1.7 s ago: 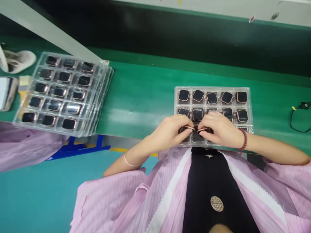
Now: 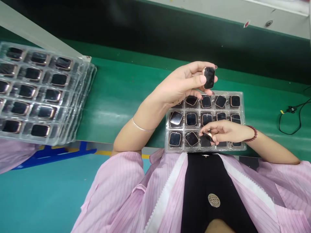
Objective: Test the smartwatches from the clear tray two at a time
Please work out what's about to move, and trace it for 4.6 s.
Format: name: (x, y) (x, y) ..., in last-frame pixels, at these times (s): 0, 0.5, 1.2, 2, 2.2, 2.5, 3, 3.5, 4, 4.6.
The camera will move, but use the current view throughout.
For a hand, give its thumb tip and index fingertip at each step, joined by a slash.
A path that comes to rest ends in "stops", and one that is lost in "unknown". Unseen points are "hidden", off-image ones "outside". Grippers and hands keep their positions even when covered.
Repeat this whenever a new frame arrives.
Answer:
rose-gold square smartwatch: (209, 77) (208, 87) (215, 86) (212, 91) (205, 101) (204, 102) (202, 102) (201, 101) (203, 104) (202, 104)
rose-gold square smartwatch: (208, 137) (230, 90) (240, 88) (238, 92) (227, 103) (223, 102) (221, 102) (219, 104) stops
left hand: (212, 79)/(214, 69) (209, 95)/(216, 79) (217, 94)/(220, 82) (214, 97)/(218, 89) (208, 104)/(212, 98) (208, 104)/(210, 100) (203, 105)/(207, 98) (204, 108)/(207, 97) (206, 101)/(208, 99) (206, 105)/(208, 101)
right hand: (210, 143)/(199, 137) (233, 92)/(217, 85) (229, 93)/(227, 82) (228, 95)/(224, 89) (219, 104)/(216, 99) (217, 102)/(213, 99) (216, 104)/(211, 97) (215, 109)/(209, 99) (219, 102)/(211, 100) (217, 104)/(211, 100)

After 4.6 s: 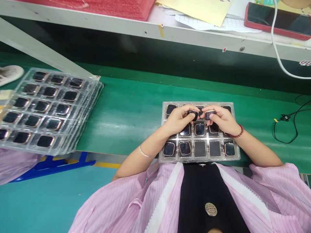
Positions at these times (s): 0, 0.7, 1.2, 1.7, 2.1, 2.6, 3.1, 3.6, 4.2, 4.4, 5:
rose-gold square smartwatch: (193, 115) (193, 115) (192, 112) (190, 111) (190, 111) (190, 111) (190, 109) (190, 111) (190, 111) (190, 112) (189, 116)
left hand: (197, 116)/(200, 112) (196, 115)/(200, 113) (194, 117)/(198, 109) (194, 117)/(196, 108) (194, 118)/(196, 107) (193, 117)/(196, 108) (191, 119)/(196, 104) (194, 117)/(196, 106) (195, 117)/(196, 106) (196, 117)/(196, 109) (197, 112)/(195, 115)
right hand: (207, 115)/(202, 111) (207, 115)/(202, 112) (207, 116)/(202, 109) (206, 118)/(200, 110) (206, 118)/(200, 110) (207, 119)/(200, 110) (207, 116)/(202, 105) (206, 116)/(202, 107) (206, 118)/(201, 109) (207, 117)/(201, 110) (208, 116)/(203, 117)

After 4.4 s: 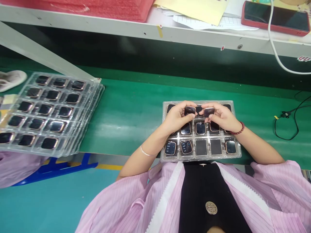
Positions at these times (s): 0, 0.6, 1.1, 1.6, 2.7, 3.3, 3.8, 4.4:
left hand: (196, 116)/(196, 107) (197, 111)/(195, 113) (195, 109)/(197, 109) (195, 116)/(197, 107) (195, 116)/(199, 104) (196, 111)/(199, 107) (196, 113)/(199, 106) (195, 117)/(196, 106)
right hand: (207, 115)/(201, 108) (208, 114)/(204, 115) (207, 115)/(204, 114) (206, 117)/(203, 109) (206, 119)/(203, 111) (205, 118)/(204, 113) (207, 120)/(203, 109) (206, 119)/(201, 109)

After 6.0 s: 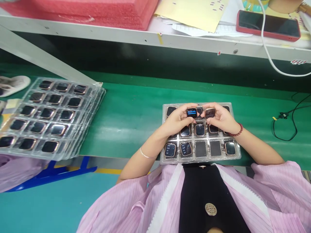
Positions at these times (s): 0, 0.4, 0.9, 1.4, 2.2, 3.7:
rose-gold square smartwatch: (192, 113) (192, 113) (192, 114) (192, 114) (191, 116) (228, 199)
left hand: (195, 120)/(198, 107) (194, 119)/(199, 107) (195, 119)/(199, 109) (195, 121)/(199, 109) (196, 117)/(198, 113) (208, 218)/(247, 207)

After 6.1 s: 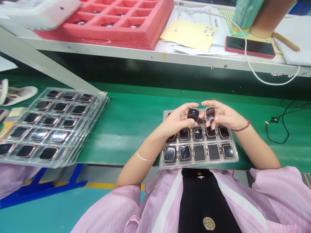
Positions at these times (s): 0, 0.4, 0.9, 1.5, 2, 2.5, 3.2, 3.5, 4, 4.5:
rose-gold square smartwatch: (193, 115) (191, 115) (188, 115) (191, 113) (194, 116) (194, 116) (191, 114) (190, 116) (201, 138) (200, 154)
rose-gold square smartwatch: (210, 113) (206, 112) (205, 112) (202, 110) (201, 114) (201, 115) (202, 112) (204, 115) (213, 129) (214, 152)
left hand: (197, 123)/(196, 107) (195, 116)/(195, 111) (193, 119)/(192, 111) (192, 114)/(194, 103) (195, 119)/(195, 109) (195, 119)/(195, 112) (193, 117)/(194, 109) (194, 120)/(194, 110) (201, 139)/(204, 140) (186, 142)/(187, 138)
right hand: (212, 121)/(204, 106) (203, 114)/(199, 108) (203, 116)/(198, 109) (204, 112)/(198, 101) (202, 116)/(196, 109) (202, 117)/(196, 109) (203, 113)/(197, 106) (202, 117)/(197, 111) (210, 130)/(209, 131) (224, 147)/(224, 146)

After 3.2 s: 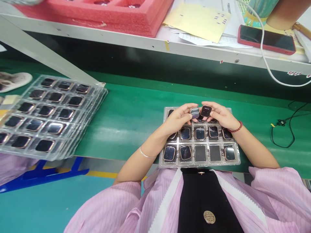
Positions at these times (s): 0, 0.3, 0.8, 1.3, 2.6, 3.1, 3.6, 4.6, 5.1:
rose-gold square smartwatch: (169, 153) (169, 153) (169, 153) hidden (35, 157) (20, 148) (14, 151) stops
rose-gold square smartwatch: (186, 153) (186, 153) (186, 153) (186, 153) (58, 133) (37, 127) (32, 129) (21, 134) (21, 134)
rose-gold square smartwatch: (194, 113) (192, 115) (204, 140) (201, 155) (75, 119) (50, 112) (47, 114) (39, 117) (39, 117)
rose-gold square smartwatch: (206, 111) (207, 114) (216, 130) (215, 153) (91, 106) (66, 98) stops
rose-gold square smartwatch: (230, 153) (230, 153) (230, 153) (230, 153) hidden hidden hidden (224, 124) (198, 112)
clear plastic watch tray: (200, 135) (200, 135) (200, 135) (200, 135) (27, 124) (29, 119) (20, 118) outside outside
left hand: (196, 116)/(198, 107) (196, 120)/(197, 108) (203, 140)/(207, 142) (187, 142)/(188, 138) (2, 151)/(14, 139) outside (75, 107)/(56, 99) (170, 116)/(171, 111) (180, 116)/(180, 114)
right hand: (207, 112)/(200, 104) (205, 116)/(200, 110) (213, 132)/(212, 132) (226, 150)/(226, 148) unknown

